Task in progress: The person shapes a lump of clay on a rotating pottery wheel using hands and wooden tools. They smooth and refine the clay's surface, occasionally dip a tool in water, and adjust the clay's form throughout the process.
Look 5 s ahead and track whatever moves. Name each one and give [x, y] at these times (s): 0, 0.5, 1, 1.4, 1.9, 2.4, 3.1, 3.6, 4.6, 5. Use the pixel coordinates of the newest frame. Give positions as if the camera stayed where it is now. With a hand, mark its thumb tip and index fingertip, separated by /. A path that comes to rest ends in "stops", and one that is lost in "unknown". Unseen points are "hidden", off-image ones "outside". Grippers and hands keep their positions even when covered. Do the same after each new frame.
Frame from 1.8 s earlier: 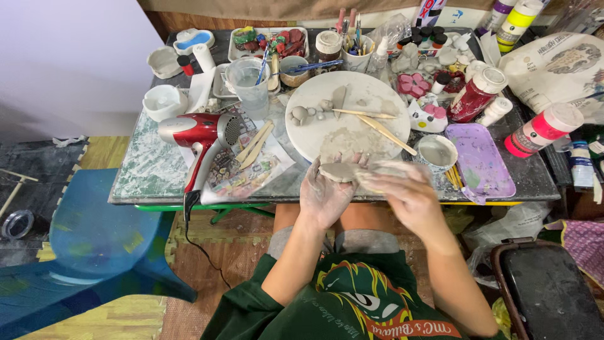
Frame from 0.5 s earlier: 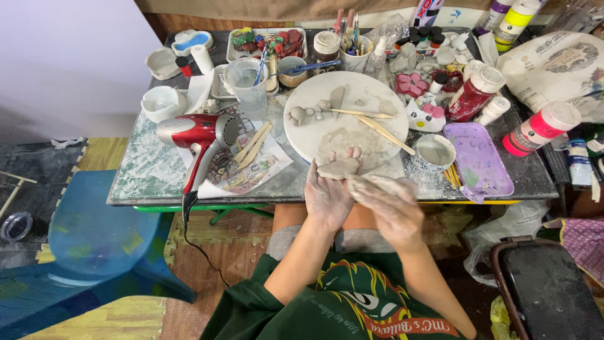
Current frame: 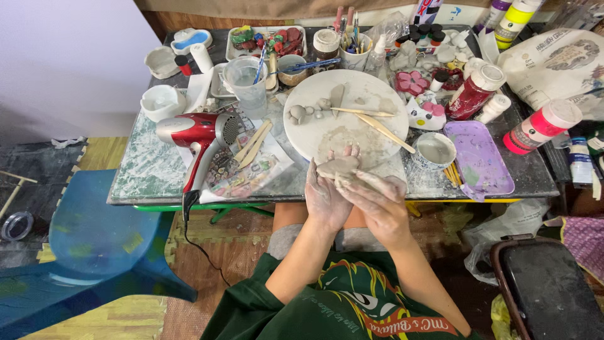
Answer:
flat gray clay disc: [337, 167] [336, 168] [341, 169] [344, 171] [342, 176] [344, 176] [348, 179] [342, 175] [348, 185] [356, 187]
yellowish sponge: [357, 183] [362, 178] [364, 183] [366, 186] [380, 177] [372, 196] [393, 176] [379, 190] [363, 174] [357, 167]
left hand: [311, 159]/[335, 142] [310, 158]/[332, 145] [318, 158]/[344, 143] [323, 159]/[350, 148] [328, 161]/[364, 148] [329, 161]/[363, 144] [332, 162]/[367, 148] [309, 160]/[333, 139] [339, 157]/[361, 147] [326, 157]/[365, 155]
right hand: [359, 195]/[349, 189] [363, 190]/[355, 181] [364, 192]/[358, 186] [366, 196]/[358, 191] [383, 185]/[373, 179] [369, 202]/[359, 198] [398, 185]/[390, 178] [389, 197]/[381, 185] [370, 205]/[352, 200] [375, 179]/[352, 173]

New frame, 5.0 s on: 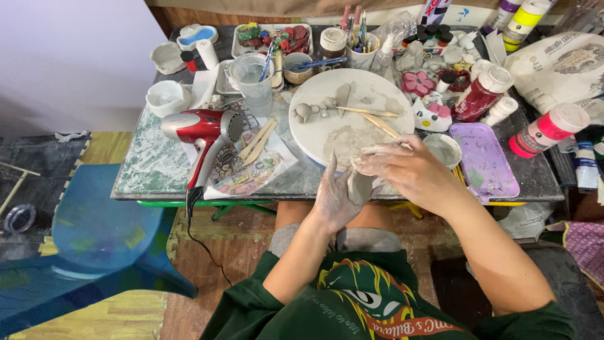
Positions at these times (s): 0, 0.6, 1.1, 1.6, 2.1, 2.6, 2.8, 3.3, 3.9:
flat gray clay disc: [360, 186] [358, 187] [357, 190] [356, 204] [350, 178] [351, 148] [344, 145] [320, 139] [337, 146]
yellowish sponge: [363, 166] [368, 165] [365, 174] [362, 184] [393, 130] [396, 96] [379, 92] [375, 86] [375, 86]
left hand: [331, 156]/[369, 155] [327, 157]/[366, 156] [323, 156]/[370, 161] [326, 155]/[368, 161] [318, 143]/[349, 127] [341, 112]/[360, 103] [334, 111]/[339, 102] [295, 130]/[302, 117] [325, 167]/[324, 124]
right hand: [380, 179]/[358, 173] [379, 178]/[358, 171] [373, 184]/[352, 179] [373, 186]/[353, 185] [397, 142]/[384, 129] [400, 98]/[399, 87] [387, 86]/[384, 73] [324, 166]/[341, 125] [343, 164]/[348, 122]

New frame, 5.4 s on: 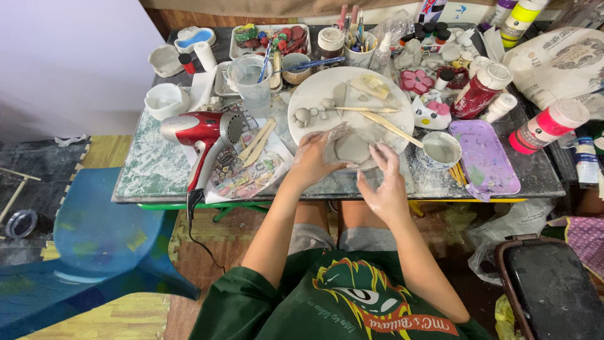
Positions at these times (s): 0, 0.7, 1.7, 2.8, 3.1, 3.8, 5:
left hand: [348, 167]/[342, 126] [348, 169]/[344, 126] [356, 170]/[353, 127] [353, 168]/[348, 126] [352, 168]/[347, 125] [353, 168]/[347, 127] [363, 170]/[353, 128]
right hand: [358, 175]/[382, 147] [364, 151]/[371, 125] [361, 103]/[366, 88] [362, 99]/[361, 85] [391, 104]/[396, 86] [389, 154]/[394, 131] [372, 174]/[395, 151]

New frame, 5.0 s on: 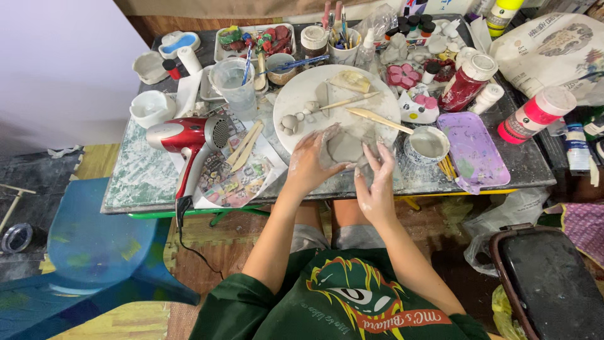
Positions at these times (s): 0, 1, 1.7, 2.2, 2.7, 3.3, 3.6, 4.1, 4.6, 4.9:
flat gray clay disc: [344, 147] [342, 149] [345, 144] [342, 142] [299, 106] [289, 67] stops
clay turtle keychain: [289, 124] [289, 124] [289, 124] [289, 124] [289, 124] [289, 124] [280, 115] [281, 102] [288, 95] [308, 104]
left hand: [348, 167]/[336, 125] [342, 172]/[334, 122] [343, 168]/[332, 127] [346, 165]/[325, 123] [309, 131]/[284, 86] [277, 113]/[267, 95] [268, 129]/[265, 109] [269, 117]/[266, 106] [270, 116]/[281, 108] [295, 117]/[311, 113]
right hand: [357, 171]/[378, 147] [348, 183]/[376, 132] [353, 175]/[380, 129] [358, 151]/[360, 133] [359, 125]/[353, 104] [348, 122]/[349, 104] [290, 145]/[299, 111] [292, 125]/[296, 100] [296, 121]/[299, 90] [316, 126]/[318, 99]

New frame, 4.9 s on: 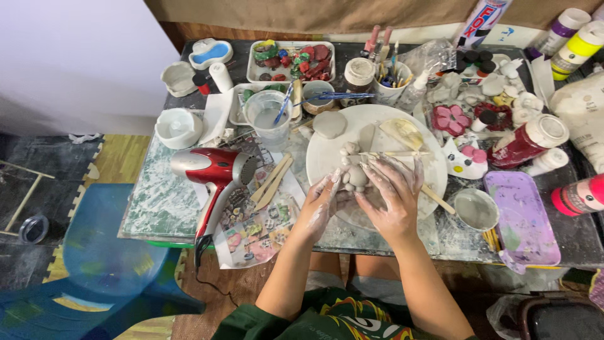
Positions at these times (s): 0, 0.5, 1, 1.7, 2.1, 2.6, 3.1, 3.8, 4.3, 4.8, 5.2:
clay turtle keychain: [355, 178] [373, 183] [369, 184] [369, 187] [366, 185] [369, 186] [373, 189] [376, 183] [380, 185] [387, 191] [380, 183]
left hand: [333, 177]/[350, 170] [350, 179]/[370, 177] [350, 176]/[372, 174] [356, 182]/[368, 176] [356, 184]/[365, 173] [364, 195]/[368, 176] [370, 205]/[372, 180] [360, 183]/[376, 171] [381, 206]/[352, 159] [387, 210]/[363, 163] [361, 181]/[379, 165]
right hand: [357, 193]/[367, 170] [370, 195]/[381, 173] [389, 208]/[384, 182] [399, 202]/[401, 191] [416, 187]/[426, 175] [425, 189]/[435, 175] [424, 200]/[438, 186] [405, 163]/[413, 150] [425, 181]/[438, 172] [429, 185]/[440, 178] [410, 174]/[417, 161]

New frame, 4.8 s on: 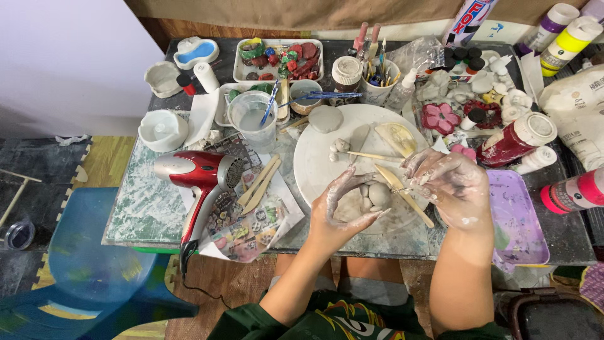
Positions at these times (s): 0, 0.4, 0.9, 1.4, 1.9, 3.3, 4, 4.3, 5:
clay turtle keychain: [377, 196] [369, 188] [364, 190] [364, 189] [364, 189] [360, 198] [360, 198] [360, 198] hidden
wooden modeling knife: [404, 195] [404, 195] [404, 195] [404, 195] hidden [406, 195] [414, 192] [388, 148] [387, 145]
left hand: [377, 215]/[352, 167] [350, 185]/[369, 168] [349, 176]/[380, 173] [354, 177]/[381, 180] [351, 180]/[366, 178] [339, 191]/[326, 181] [322, 177]/[316, 171] [332, 175]/[328, 165] [388, 160]/[385, 138]
right hand: [419, 190]/[430, 183] [400, 179]/[407, 166] [384, 157]/[385, 144] [400, 175]/[393, 166] [367, 208]/[378, 178] [403, 209]/[407, 202] [440, 208]/[440, 200] [406, 165]/[408, 156] [473, 117]/[477, 103]

